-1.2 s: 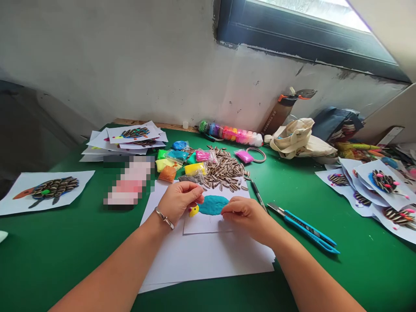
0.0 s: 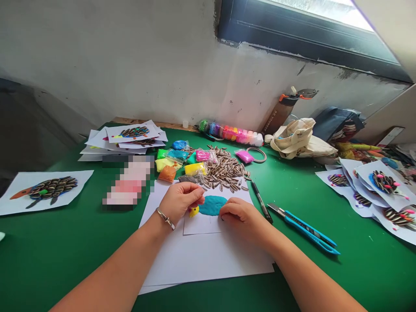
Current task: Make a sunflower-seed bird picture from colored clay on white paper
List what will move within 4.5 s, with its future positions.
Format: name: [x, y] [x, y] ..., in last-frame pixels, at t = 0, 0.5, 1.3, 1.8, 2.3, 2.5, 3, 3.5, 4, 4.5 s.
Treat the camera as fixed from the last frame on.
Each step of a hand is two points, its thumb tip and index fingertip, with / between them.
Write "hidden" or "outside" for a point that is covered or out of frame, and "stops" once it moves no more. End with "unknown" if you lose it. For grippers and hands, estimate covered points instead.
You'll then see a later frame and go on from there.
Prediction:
right hand: [226, 215]/[220, 220] [228, 214]/[223, 218] [230, 216]/[223, 224] [227, 221]/[222, 224] [228, 227]/[220, 231] [232, 226]/[220, 226] [231, 223]/[221, 224] [232, 224]/[222, 226] [233, 223]/[220, 222] [232, 223]/[219, 220]

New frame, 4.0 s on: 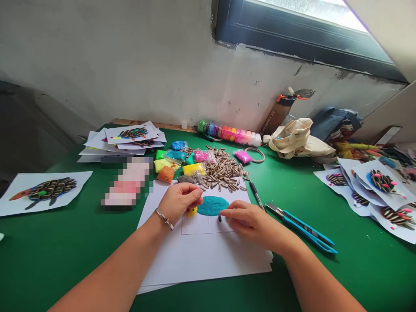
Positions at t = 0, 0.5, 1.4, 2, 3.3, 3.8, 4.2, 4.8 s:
small gray clay piece: [220, 218] [220, 218] [219, 218] [220, 219] [208, 226] stops
left hand: [207, 190]/[202, 194] [207, 190]/[202, 194] [207, 189]/[202, 194] [208, 190]/[202, 194] [214, 197]/[212, 194] [212, 200]/[216, 191] [212, 196]/[216, 192] [211, 195]/[212, 196]
right hand: [231, 223]/[218, 222] [230, 222]/[217, 220] [228, 225]/[220, 228] [230, 226]/[219, 228] [216, 201]/[204, 200] [207, 205]/[198, 203] [210, 202]/[203, 208] [211, 200]/[202, 201]

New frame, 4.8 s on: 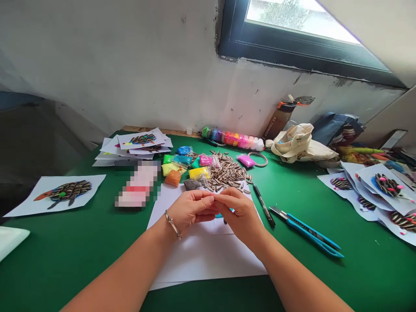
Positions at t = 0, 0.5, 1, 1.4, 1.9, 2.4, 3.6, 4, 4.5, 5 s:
small white paper with teal clay bird: [215, 222] [215, 222] [215, 222] [209, 214] [214, 213] stops
small gray clay piece: hidden [214, 201] hidden hidden hidden hidden [214, 221] stops
left hand: [217, 196]/[218, 198] [219, 197]/[216, 204] [205, 185]/[205, 193] [194, 190]/[198, 188] [195, 195]/[199, 196] [200, 198]/[204, 198] [199, 206]/[205, 207] [198, 208]/[203, 212] stops
right hand: [217, 201]/[209, 201] [217, 204]/[211, 203] [223, 210]/[218, 215] [229, 208]/[225, 210] [231, 201]/[228, 203] [221, 214]/[217, 219] [224, 220]/[215, 223] [219, 228]/[215, 234] [221, 231]/[215, 235] [222, 230]/[213, 228]

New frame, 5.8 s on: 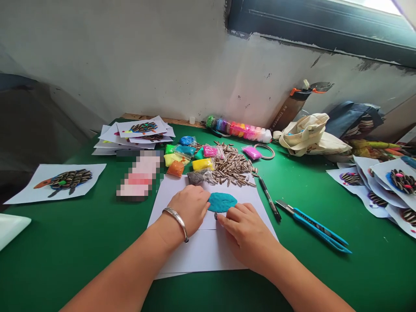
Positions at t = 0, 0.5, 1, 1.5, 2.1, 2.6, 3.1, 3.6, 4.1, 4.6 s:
striped sunflower seed: hidden hidden [248, 181] [243, 211] [237, 224] [231, 214] [236, 208] [234, 212] [232, 215] [233, 216]
left hand: [207, 201]/[206, 205] [207, 197]/[211, 201] [212, 216]/[214, 213] [211, 220]/[215, 216] [219, 229]/[227, 214] [220, 232]/[227, 215] [224, 232]/[228, 215] [228, 234]/[229, 214] stops
right hand: [228, 222]/[219, 223] [263, 187]/[257, 187] [253, 186]/[249, 190] [249, 208]/[240, 206] [246, 225]/[239, 228] [239, 216]/[234, 222] [240, 213]/[233, 214] [240, 214]/[237, 219] [241, 217]/[238, 224] [241, 219]/[240, 228]

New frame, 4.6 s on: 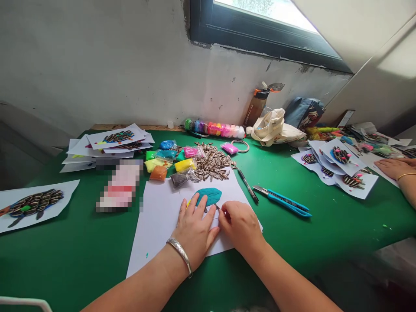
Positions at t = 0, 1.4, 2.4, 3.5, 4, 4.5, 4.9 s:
left hand: [217, 225]/[215, 208] [215, 224]/[214, 208] [218, 225]/[215, 207] [214, 223]/[210, 202] stops
right hand: [225, 209]/[225, 217] [220, 208]/[222, 216] [224, 208]/[225, 215] [224, 205]/[220, 209] [224, 206]/[221, 212] stops

